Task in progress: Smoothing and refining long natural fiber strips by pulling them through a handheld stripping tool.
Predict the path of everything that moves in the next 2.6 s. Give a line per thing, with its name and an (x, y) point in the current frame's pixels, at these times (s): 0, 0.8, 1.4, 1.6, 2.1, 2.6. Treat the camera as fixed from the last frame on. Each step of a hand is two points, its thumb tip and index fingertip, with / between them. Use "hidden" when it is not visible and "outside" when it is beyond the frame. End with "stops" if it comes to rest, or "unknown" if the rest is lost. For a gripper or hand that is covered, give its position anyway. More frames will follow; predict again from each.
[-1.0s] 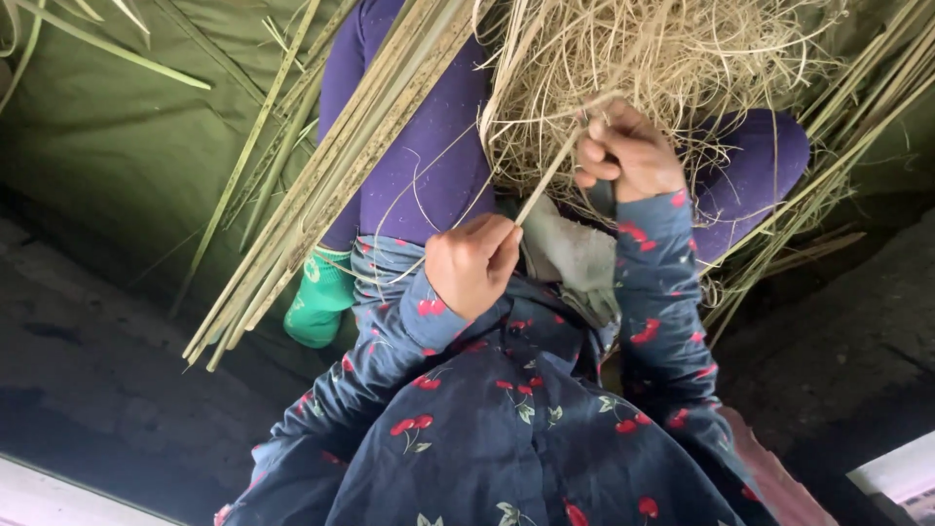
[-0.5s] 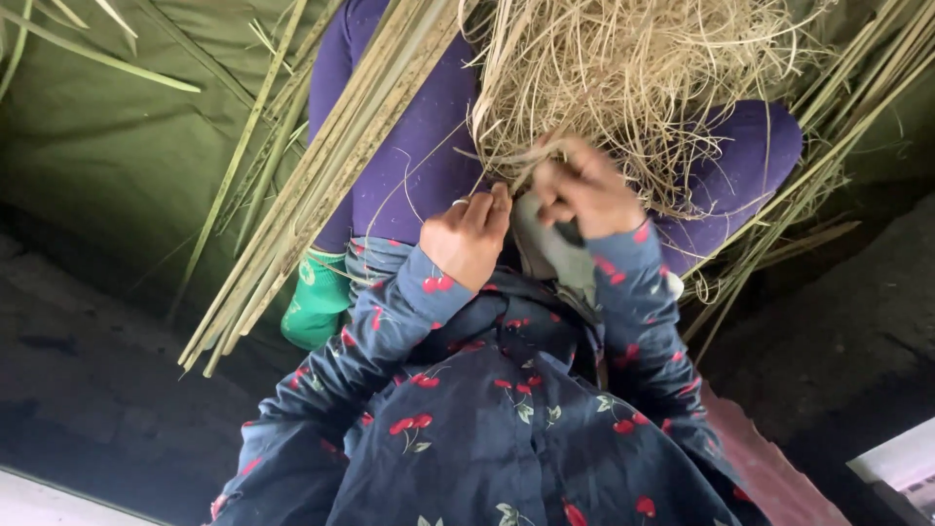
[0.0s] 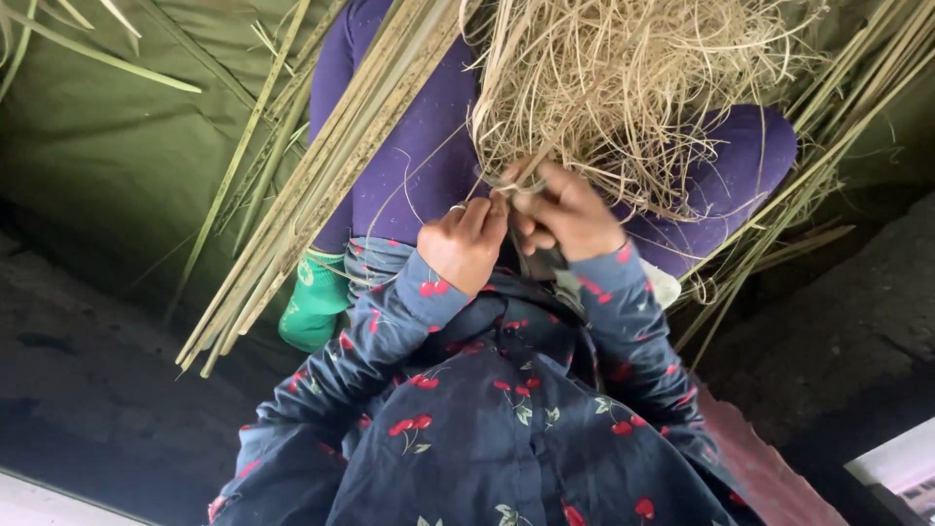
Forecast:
long tan fiber strip: (535, 161) (539, 180) (562, 174) (545, 165) (561, 182) (537, 172)
dark handheld stripping tool: (538, 248) (583, 207) (625, 160) (591, 205) (620, 183) (561, 229)
left hand: (497, 199)/(499, 195) (503, 226)/(490, 246) (500, 254)/(486, 280) (483, 242)/(477, 260) (493, 265)/(493, 266) (477, 222)/(485, 207)
right hand: (526, 190)/(508, 164) (579, 151)/(566, 118) (625, 119)/(627, 133) (591, 151)/(579, 130) (625, 126)/(622, 114) (542, 176)/(531, 161)

